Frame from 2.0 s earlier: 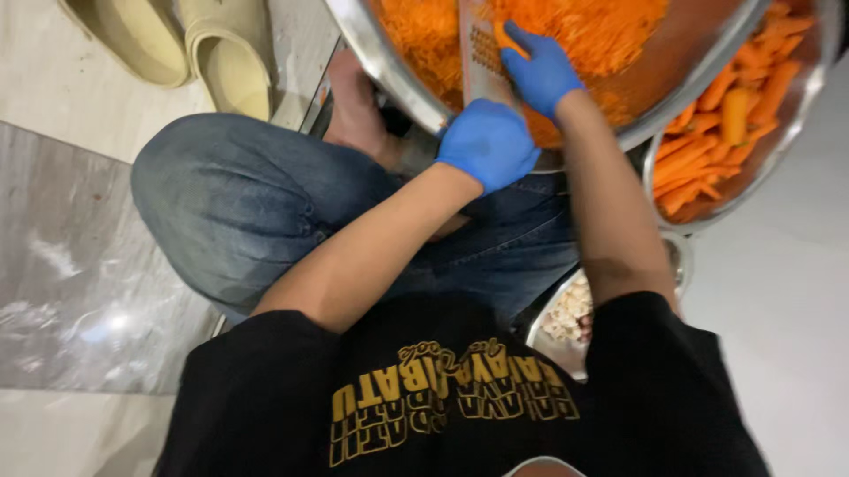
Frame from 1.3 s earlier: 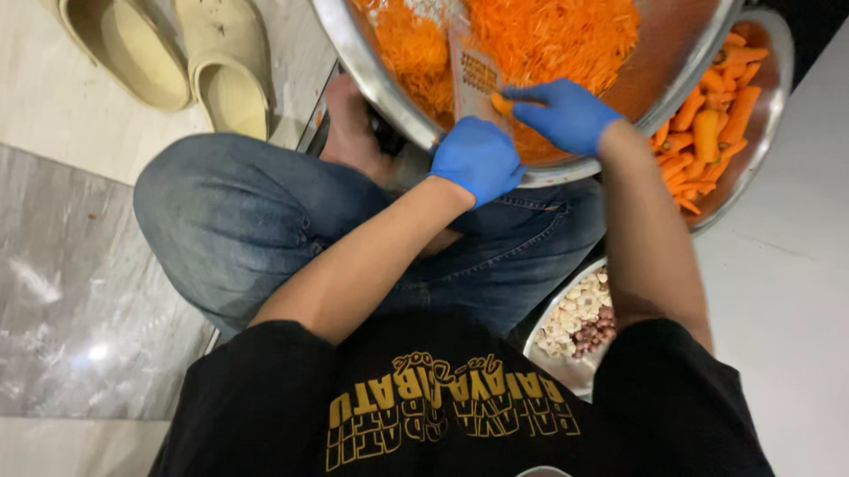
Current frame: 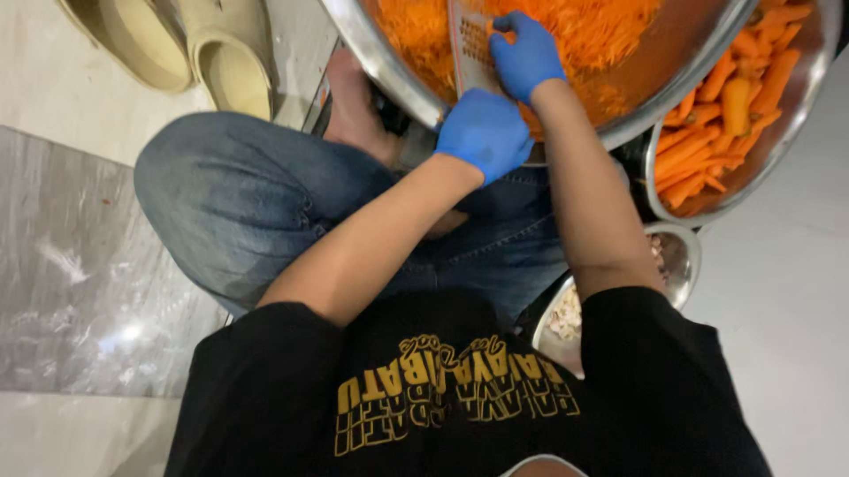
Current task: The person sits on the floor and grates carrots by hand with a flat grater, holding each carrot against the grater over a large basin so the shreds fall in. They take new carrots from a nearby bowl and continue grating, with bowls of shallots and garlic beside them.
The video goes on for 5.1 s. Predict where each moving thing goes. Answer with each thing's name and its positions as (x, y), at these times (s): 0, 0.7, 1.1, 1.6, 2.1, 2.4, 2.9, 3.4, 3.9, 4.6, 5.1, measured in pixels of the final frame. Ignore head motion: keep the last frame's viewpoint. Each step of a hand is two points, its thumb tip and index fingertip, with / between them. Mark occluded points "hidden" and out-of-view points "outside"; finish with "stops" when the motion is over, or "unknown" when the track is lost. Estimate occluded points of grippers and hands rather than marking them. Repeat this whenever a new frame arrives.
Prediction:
flat metal grater: (474, 53) (491, 59) (493, 60) (491, 68) (493, 72) (488, 77) (487, 79) (490, 79) (490, 80) (495, 73) (494, 68)
short carrot piece: (494, 29) (514, 79) (514, 56) (511, 83) (514, 96) (512, 90) (509, 80) (506, 71) (508, 84) (513, 66) hidden
left hand: (520, 138)/(505, 139) (534, 147)/(514, 147) (529, 146)/(516, 149) (533, 152)/(516, 152) (539, 158)/(519, 151) (530, 165)/(509, 163) (530, 160)/(517, 160) (528, 163)/(517, 166) (528, 164)/(516, 165) (539, 156)/(522, 159) (531, 155)/(519, 158)
right hand: (490, 28)/(495, 17) (527, 69)/(532, 65) (521, 55)/(529, 48) (520, 81)/(526, 75) (527, 94)/(532, 89) (497, 43)/(510, 39) (503, 37)/(511, 36) (510, 53)/(520, 50) (511, 76)/(516, 73) (516, 54)/(529, 57) (522, 74)/(532, 68)

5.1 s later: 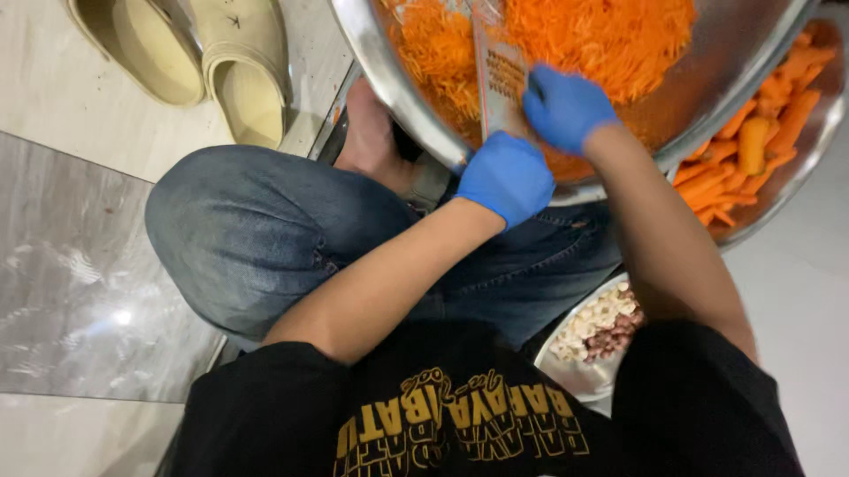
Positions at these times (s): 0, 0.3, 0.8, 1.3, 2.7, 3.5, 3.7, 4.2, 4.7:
right hand: (530, 93)/(540, 86) (509, 57)/(519, 49) (502, 46)/(512, 44) (508, 41)/(520, 42) (510, 48)/(521, 48) (497, 55)/(507, 56) (520, 78)/(525, 75) (515, 98)/(523, 93) (521, 48)/(528, 66)

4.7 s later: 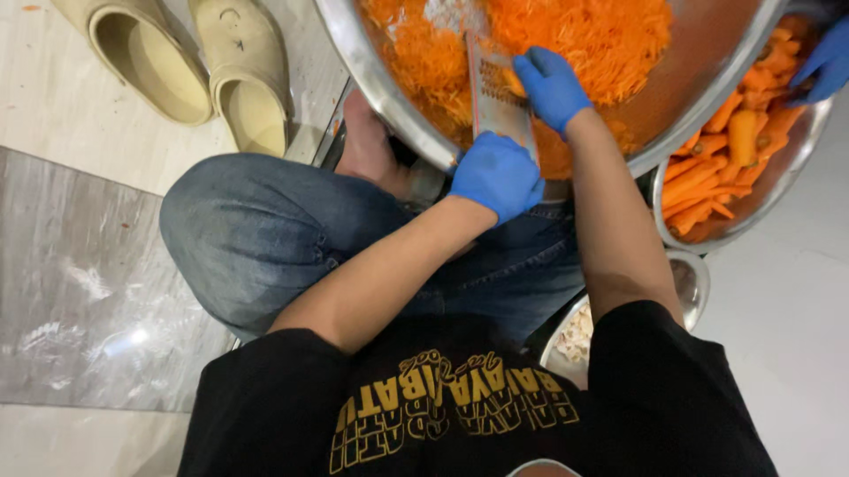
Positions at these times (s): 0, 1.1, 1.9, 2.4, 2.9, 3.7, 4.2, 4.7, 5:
flat metal grater: (497, 95) (492, 99) (496, 73) (471, 39) (501, 86) (501, 86) (501, 86) (491, 95) (486, 105)
short carrot piece: (513, 82) hidden hidden (725, 370) (743, 354) (768, 330) (711, 262) hidden hidden
left hand: (537, 182)/(514, 180) (529, 183)/(513, 186) (535, 155)/(511, 140) (542, 140)/(528, 109) (383, 120)/(364, 93) (365, 145)/(358, 130) (376, 81)/(359, 75) (523, 183)/(514, 160) (526, 181)/(500, 183)
right hand: (514, 62)/(521, 78) (495, 55)/(504, 64) (573, 99)/(574, 102) (767, 375)/(738, 378) (785, 404)/(755, 396) (800, 343)/(773, 335) (738, 257)/(729, 259) (515, 90)/(530, 96) (501, 82)/(505, 88)

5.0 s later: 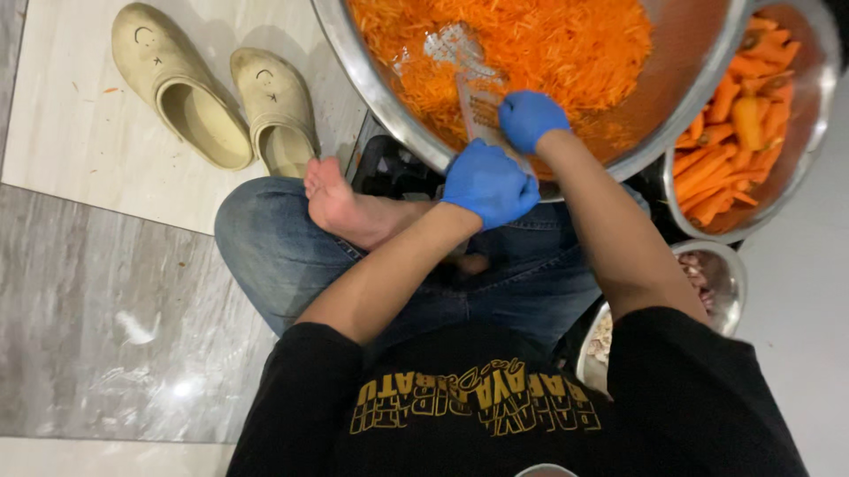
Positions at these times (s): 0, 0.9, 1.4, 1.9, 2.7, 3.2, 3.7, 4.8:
right hand: (500, 101)/(504, 107) (498, 122)/(504, 131) (496, 125)/(501, 130) (492, 110)/(497, 115) (505, 125)/(509, 129) (499, 124)/(504, 128) (494, 127)/(498, 132) (487, 91)/(498, 104)

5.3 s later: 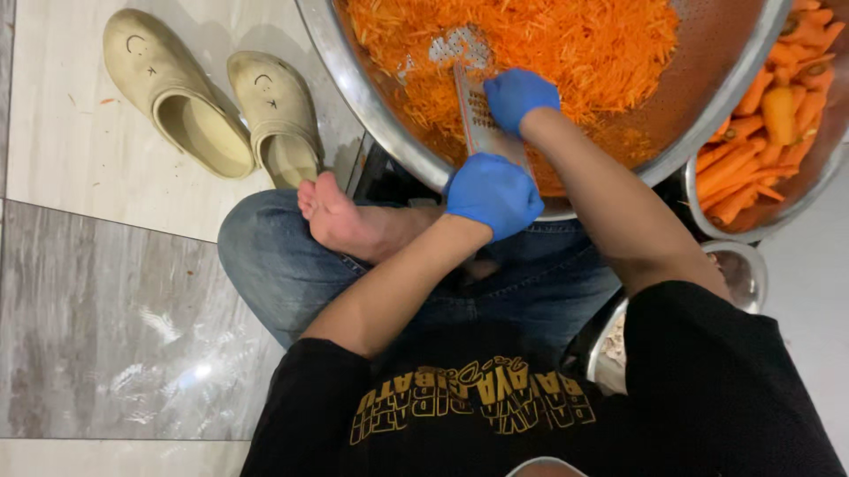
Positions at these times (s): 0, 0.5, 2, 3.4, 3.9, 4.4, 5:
flat metal grater: (484, 121) (485, 120) (493, 117) (486, 119) (489, 112) (481, 116) (456, 117)
left hand: (531, 196)/(516, 199) (533, 196)/(517, 198) (534, 191)/(517, 193) (534, 194)/(518, 197) (523, 176)/(504, 176) (506, 170)/(482, 172) (462, 170)/(438, 173)
right hand: (490, 95)/(497, 102) (482, 81)/(493, 94) (499, 87)/(511, 99) (488, 102)/(500, 114) outside unknown

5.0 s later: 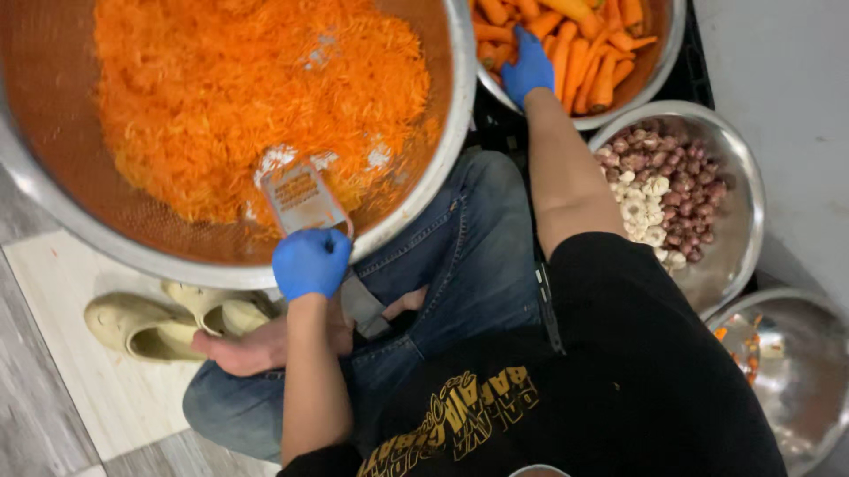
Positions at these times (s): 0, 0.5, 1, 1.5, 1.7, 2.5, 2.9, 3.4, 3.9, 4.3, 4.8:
flat metal grater: (304, 203) (297, 202) (296, 204) (293, 202) (291, 201) (278, 180) (286, 182) (300, 190) stops
long slender carrot: hidden hidden hidden hidden hidden hidden (562, 71) (349, 197) (352, 225) (360, 185) hidden
left hand: (338, 233)/(329, 247) (333, 232)/(324, 245) (329, 233)/(322, 247) (326, 231)/(319, 246) (336, 226)/(327, 241) (339, 191)/(336, 207) (348, 194)/(345, 208) (357, 207)/(352, 221) (361, 208)/(357, 219) (362, 207)/(358, 218) (382, 219)/(364, 221)
right hand: (506, 46)/outside (560, 44)/(585, 34) (630, 27)/(627, 17) (543, 51)/(563, 52) (532, 55)/(559, 51) (558, 33)/(576, 35) outside (357, 148)/(356, 136) (362, 175)/(376, 178) (354, 144)/(361, 149) (378, 176)/(374, 173)

